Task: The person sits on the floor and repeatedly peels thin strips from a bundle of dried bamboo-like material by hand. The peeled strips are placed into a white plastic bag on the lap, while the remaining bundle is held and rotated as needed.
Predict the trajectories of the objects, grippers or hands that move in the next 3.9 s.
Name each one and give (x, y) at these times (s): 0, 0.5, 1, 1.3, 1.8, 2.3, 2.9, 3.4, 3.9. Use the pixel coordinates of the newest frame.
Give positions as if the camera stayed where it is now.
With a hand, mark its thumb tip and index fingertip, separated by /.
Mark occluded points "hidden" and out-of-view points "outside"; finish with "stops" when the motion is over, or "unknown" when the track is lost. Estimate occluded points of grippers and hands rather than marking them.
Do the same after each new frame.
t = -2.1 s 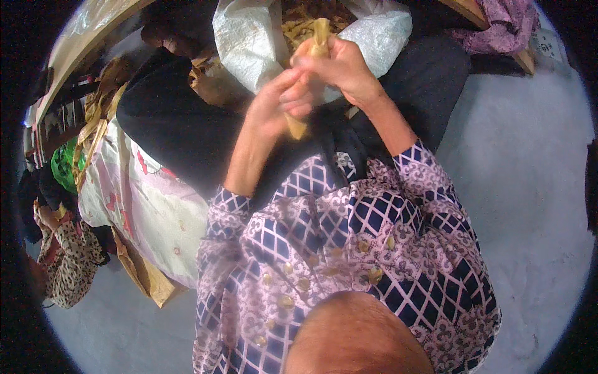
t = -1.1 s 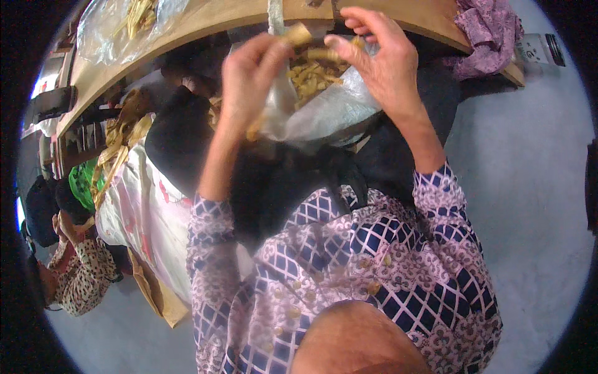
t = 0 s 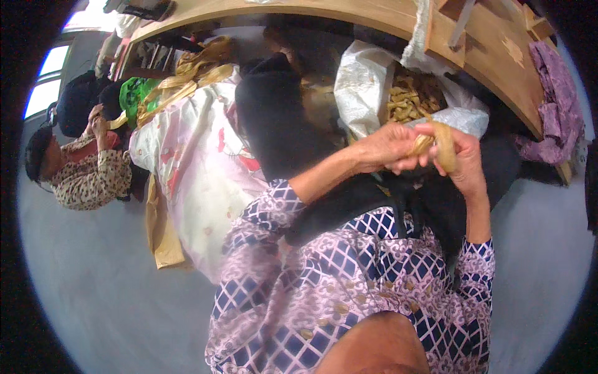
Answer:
long yellow dried strip: (437, 142) (427, 117) (414, 128) (421, 125) (428, 131) (422, 134) (424, 24) (426, 100) (378, 120)
left hand: (429, 146)/(424, 165) (411, 113)/(415, 120) (411, 120)/(412, 126) (410, 117)/(416, 128) (409, 134)/(409, 151) (404, 132)/(404, 148) (414, 29)/(408, 33) (423, 109)/(420, 104) (428, 149)/(435, 143)
right hand: (431, 150)/(419, 134) (420, 126)/(422, 109) (423, 128)/(422, 123) (435, 119)/(433, 115) (448, 120)/(440, 117) (436, 122)/(440, 131) (470, 43)/(465, 47) (438, 106)/(436, 95) (432, 131)/(436, 144)

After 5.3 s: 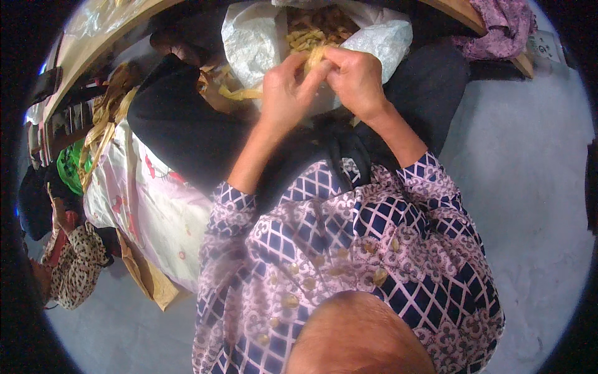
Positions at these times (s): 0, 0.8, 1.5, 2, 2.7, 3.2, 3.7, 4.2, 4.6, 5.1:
long yellow dried strip: (316, 58) (320, 69) outside (263, 67) (395, 69) (319, 65) (316, 59) (312, 62) (325, 57) (320, 71)
left hand: (318, 63)/(314, 66) (299, 74)/(306, 87) outside (334, 66)/(334, 55) (398, 50)/(397, 64) (320, 60)/(333, 61) (320, 64)/(312, 69) (310, 62)/(310, 59) (311, 66)/(316, 69) (305, 81)/(313, 91)
right hand: (317, 68)/(321, 63) (316, 64)/(311, 62) outside (329, 40)/(335, 42) (438, 99)/(395, 85) (321, 65)/(317, 50) (319, 66)/(323, 66) (315, 70)/(320, 69) (337, 45)/(335, 43) (313, 73)/(312, 70)

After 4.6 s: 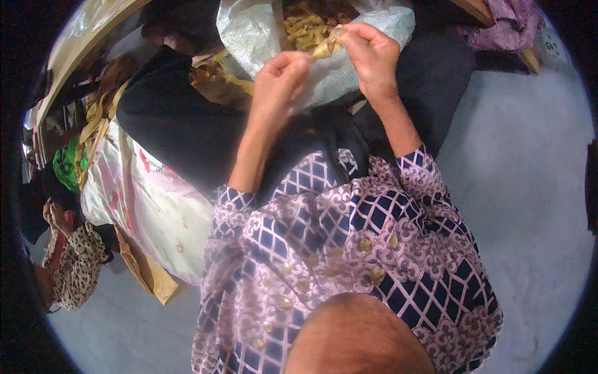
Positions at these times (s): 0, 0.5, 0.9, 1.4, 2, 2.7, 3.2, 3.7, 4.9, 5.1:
long yellow dried strip: (321, 50) (316, 64) (334, 57) (368, 33) (342, 8) outside outside (286, 1) (299, 68) (287, 59)
short knotted yellow piece: hidden hidden hidden hidden hidden hidden outside outside (325, 68) (325, 65)
left hand: (307, 59)/(313, 62) (301, 74)/(309, 84) (303, 80)/(299, 71) (261, 60)/(269, 71) unknown
right hand: (334, 38)/(332, 36) (309, 67)/(309, 63) (401, 29)/(393, 24) unknown

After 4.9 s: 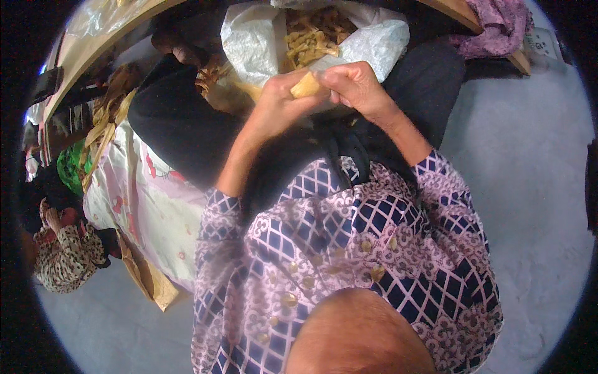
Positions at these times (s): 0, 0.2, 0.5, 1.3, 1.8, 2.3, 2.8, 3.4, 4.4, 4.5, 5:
long yellow dried strip: (304, 86) (292, 77) (276, 55) (329, 89) (320, 79) (313, 66) (305, 72) (309, 79) (319, 79) (318, 66) outside
short knotted yellow piece: (327, 86) (328, 84) (320, 49) hidden hidden hidden hidden hidden hidden hidden hidden
left hand: (321, 93)/(319, 88) (318, 78)/(323, 83) (290, 64)/(293, 70) (321, 97)/(315, 89) (318, 85)/(325, 94) (300, 65)/(310, 67) (305, 73)/(302, 71) (313, 83)/(311, 82) (300, 83)/(306, 98) (299, 68)/(304, 82) outside
right hand: (321, 78)/(323, 94) (334, 64)/(329, 84) (332, 42)/(330, 57) (346, 75)/(345, 80) (316, 84)/(305, 79) (314, 73)/(313, 61) (308, 78)/(312, 73) (318, 75)/(320, 78) (329, 64)/(334, 65) (336, 43)/(339, 44) outside

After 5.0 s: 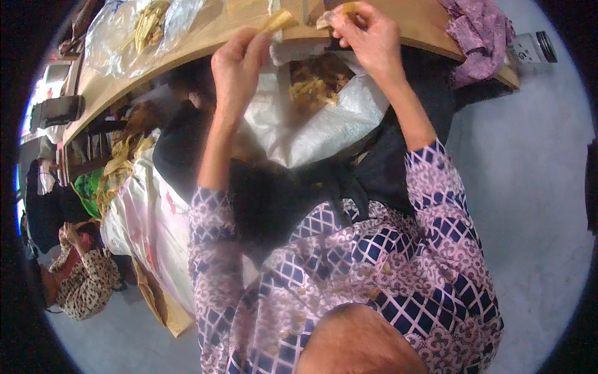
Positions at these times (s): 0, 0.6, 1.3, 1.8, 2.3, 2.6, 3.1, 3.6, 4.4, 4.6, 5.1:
long yellow dried strip: (278, 22) (272, 136) (311, 128) (306, 117) (307, 117) (311, 122) (316, 124) (307, 74) (270, 130) (276, 139) (345, 120)
left hand: (266, 39)/(267, 45) (327, 121)/(333, 111) (314, 134)/(320, 135) (299, 118)/(305, 113) (312, 122)/(306, 122) (301, 121)/(308, 119) (307, 137)/(312, 142) (288, 86)/(290, 92) (318, 116)/(320, 104) (325, 132)/(328, 121) (311, 110)/(317, 116)
right hand: (323, 22)/(333, 15) (326, 99)/(328, 102) (310, 135)/(306, 133) (308, 125)/(309, 110) (309, 123)/(313, 118) (318, 114)/(319, 111) (306, 131)/(303, 129) (334, 58)/(333, 62) (319, 92)/(325, 92) (329, 105)/(332, 108) (330, 132)/(313, 131)

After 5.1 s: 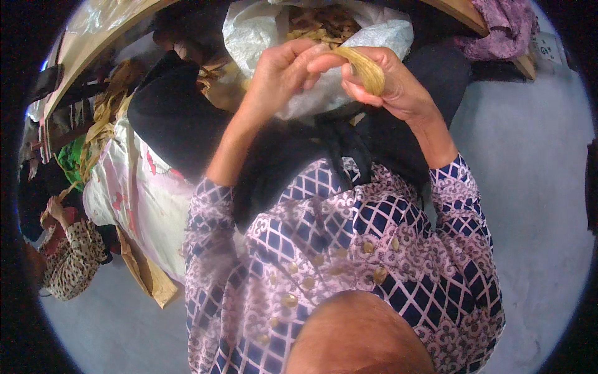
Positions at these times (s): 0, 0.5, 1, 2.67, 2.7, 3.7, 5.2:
long yellow dried strip: (363, 67) (319, 74) (316, 58) outside outside (334, 104) (314, 75)
left hand: (320, 53)/(326, 61) (321, 71)/(334, 76) (312, 62)/(309, 61) outside outside (317, 75)/(316, 77) (311, 69)/(311, 62)
right hand: (346, 77)/(322, 74) (322, 76)/(316, 60) (317, 66)/(319, 61) outside outside (340, 116)/(313, 116) (321, 74)/(320, 69)

